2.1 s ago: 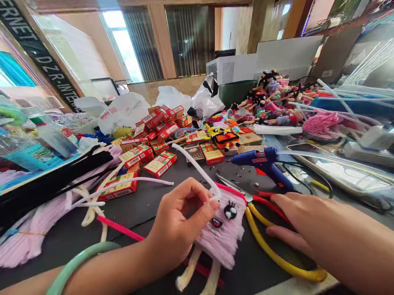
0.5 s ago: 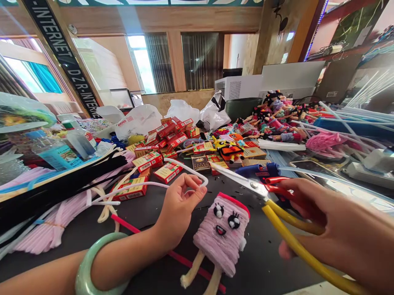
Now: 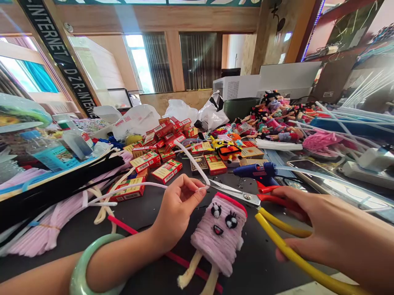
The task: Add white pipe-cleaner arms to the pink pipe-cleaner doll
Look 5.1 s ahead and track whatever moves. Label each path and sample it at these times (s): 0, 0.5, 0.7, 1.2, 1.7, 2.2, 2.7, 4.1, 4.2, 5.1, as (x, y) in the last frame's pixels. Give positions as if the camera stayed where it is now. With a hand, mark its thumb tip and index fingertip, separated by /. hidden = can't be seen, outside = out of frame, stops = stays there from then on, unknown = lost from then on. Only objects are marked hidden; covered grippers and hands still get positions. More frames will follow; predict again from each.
scissors with red and yellow handles: (266, 206) (266, 207) (266, 207) (258, 205) (250, 210) (251, 209) (249, 211) (264, 214) (261, 215) (258, 220)
long white pipe cleaner: (194, 162) (201, 162) (203, 159) (201, 139) (182, 148) (204, 154) (205, 153) (207, 183) stops
short white pipe-cleaner piece: hidden hidden hidden hidden hidden hidden hidden (189, 182) (190, 182) (197, 191)
left hand: (208, 190)/(196, 196) (213, 195)/(199, 200) (209, 191)/(196, 194) (209, 184)/(203, 185) (205, 179)/(200, 183) (215, 194)/(211, 199) (210, 188)/(208, 193) (207, 182)/(205, 199) (208, 182)/(206, 201) (218, 192)/(216, 212)
right hand: (275, 236)/(263, 202) (275, 230)/(269, 208) (273, 227)/(273, 217) (253, 220)/(266, 222) (245, 233)/(251, 218) (245, 250)/(241, 205) (243, 231)/(241, 211) (277, 226)/(277, 230) (269, 225)/(276, 230) (259, 227)/(265, 227)

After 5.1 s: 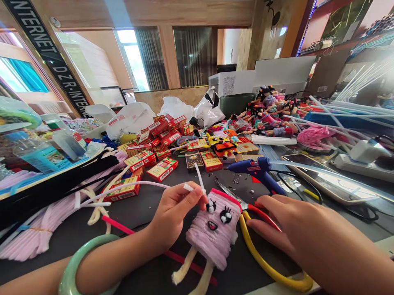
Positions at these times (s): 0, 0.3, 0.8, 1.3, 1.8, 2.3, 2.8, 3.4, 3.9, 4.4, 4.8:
scissors with red and yellow handles: (251, 215) (244, 223) stops
short white pipe-cleaner piece: (188, 188) (204, 208) (218, 208) (217, 210) (220, 219) (221, 218) (221, 220) (224, 213) (220, 211) (222, 217) (224, 218)
left hand: (209, 188)/(208, 208) (226, 210)/(227, 238) (224, 212)/(224, 222) (225, 216)/(223, 226) (227, 220)/(225, 231) (220, 222)/(225, 231) (223, 218)/(223, 229) (223, 216)/(223, 229) (216, 206)/(215, 222) (222, 213)/(219, 230) (223, 218)/(221, 233)
right hand: (252, 221)/(259, 221) (232, 226)/(221, 217) (230, 220)/(229, 231) (229, 215)/(227, 227) (229, 211)/(231, 231) (226, 215)/(220, 221) (225, 215)/(222, 224) (226, 211)/(233, 222) (222, 214)/(223, 212) (227, 212)/(222, 219) (230, 215)/(229, 225)

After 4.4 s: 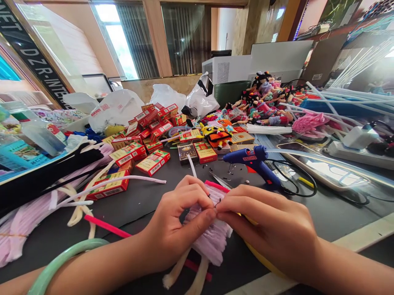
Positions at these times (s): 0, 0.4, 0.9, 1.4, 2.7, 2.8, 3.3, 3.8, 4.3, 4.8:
short white pipe-cleaner piece: (216, 213) (218, 213) (211, 215) (215, 223) (220, 220) (220, 221) (219, 215) (217, 220) (216, 219) (219, 222)
left hand: (215, 209)/(212, 227) (217, 214)/(215, 231) (205, 207)/(208, 224) (211, 213)/(212, 228) (225, 225)/(215, 237) (226, 226)/(216, 236) (229, 227)/(222, 220) (229, 231)/(226, 219) (224, 223)/(220, 219) (224, 226)/(221, 226)
right hand: (221, 208)/(216, 215) (224, 211)/(224, 221) (236, 221)/(212, 222) (218, 219)/(217, 225) (229, 215)/(225, 232) (230, 217)/(226, 233) (225, 210)/(227, 226) (221, 218)/(221, 230) (220, 226)/(217, 233) (223, 221)/(221, 235)

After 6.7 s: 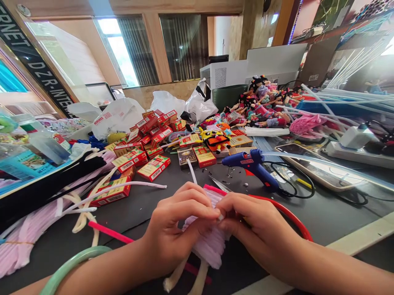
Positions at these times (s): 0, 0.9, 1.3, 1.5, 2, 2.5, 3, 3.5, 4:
short white pipe-cleaner piece: (220, 216) (220, 218) (219, 217) (218, 218) (215, 217) (216, 223) (216, 222) (216, 224) (220, 235)
left hand: (217, 218)/(225, 228) (219, 220)/(227, 229) (215, 219)/(223, 229) (214, 221)/(223, 229) (212, 223)/(224, 218) (216, 225)/(228, 226) (218, 227)/(219, 228) (221, 230)/(218, 229) (231, 245)/(218, 242)
right hand: (221, 217)/(218, 228) (222, 218)/(219, 230) (221, 218)/(219, 229) (221, 217)/(218, 228) (218, 219)/(217, 230) (220, 218)/(221, 232) (219, 219)/(217, 229) (221, 217)/(219, 235) (228, 226)/(221, 246)

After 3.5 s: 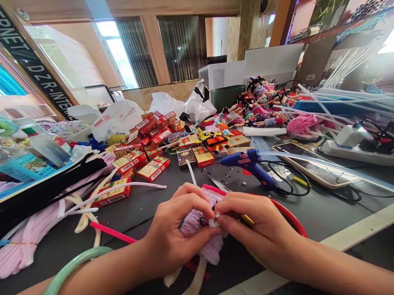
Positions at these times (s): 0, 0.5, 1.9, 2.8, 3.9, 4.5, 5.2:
short white pipe-cleaner piece: (214, 221) (217, 232) (216, 219) (216, 216) (219, 217) (218, 215) (220, 219)
left hand: (219, 227)/(215, 226) (227, 241)/(215, 238) (222, 229)/(216, 222) (219, 222)/(218, 223) (223, 222)/(229, 222) (219, 220)/(227, 221) (221, 222)/(228, 229)
right hand: (218, 214)/(216, 232) (224, 223)/(218, 242) (225, 217)/(222, 233) (223, 209)/(218, 218) (225, 214)/(225, 224) (219, 216)/(218, 224) (214, 219)/(219, 218)

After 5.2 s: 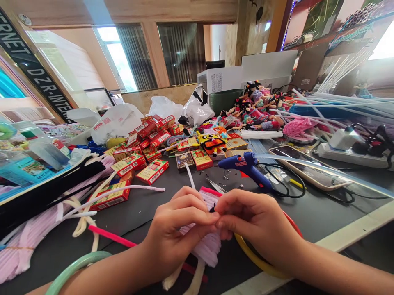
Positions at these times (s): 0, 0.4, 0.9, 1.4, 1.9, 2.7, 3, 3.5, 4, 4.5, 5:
pink pipe-cleaner doll: (206, 230) (206, 230) (206, 230) (206, 230) (204, 224) (201, 214) (200, 191) (191, 174) (185, 169) (179, 174) (175, 170)
short white pipe-cleaner piece: (217, 220) (217, 222) (218, 222) (216, 216) (223, 203) (230, 199) (231, 201) (224, 210) (215, 215) hidden hidden
left hand: (218, 224)/(224, 230) (217, 227)/(222, 231) (216, 226)/(223, 228) (209, 217)/(209, 196) (211, 229)/(200, 189) (202, 220)/(192, 180) (193, 191)/(182, 171) (186, 180)/(190, 174) (185, 181)/(180, 171) (195, 185)/(183, 173) (191, 185)/(177, 166)
right hand: (211, 221)/(216, 220) (211, 226)/(212, 228) (207, 224)/(212, 234) (210, 220)/(217, 227) (218, 205)/(225, 215) (222, 203)/(231, 210) (225, 206)/(223, 204) (214, 215)/(219, 212) (214, 215)/(213, 222) (210, 225)/(204, 232) (216, 223)/(203, 230)

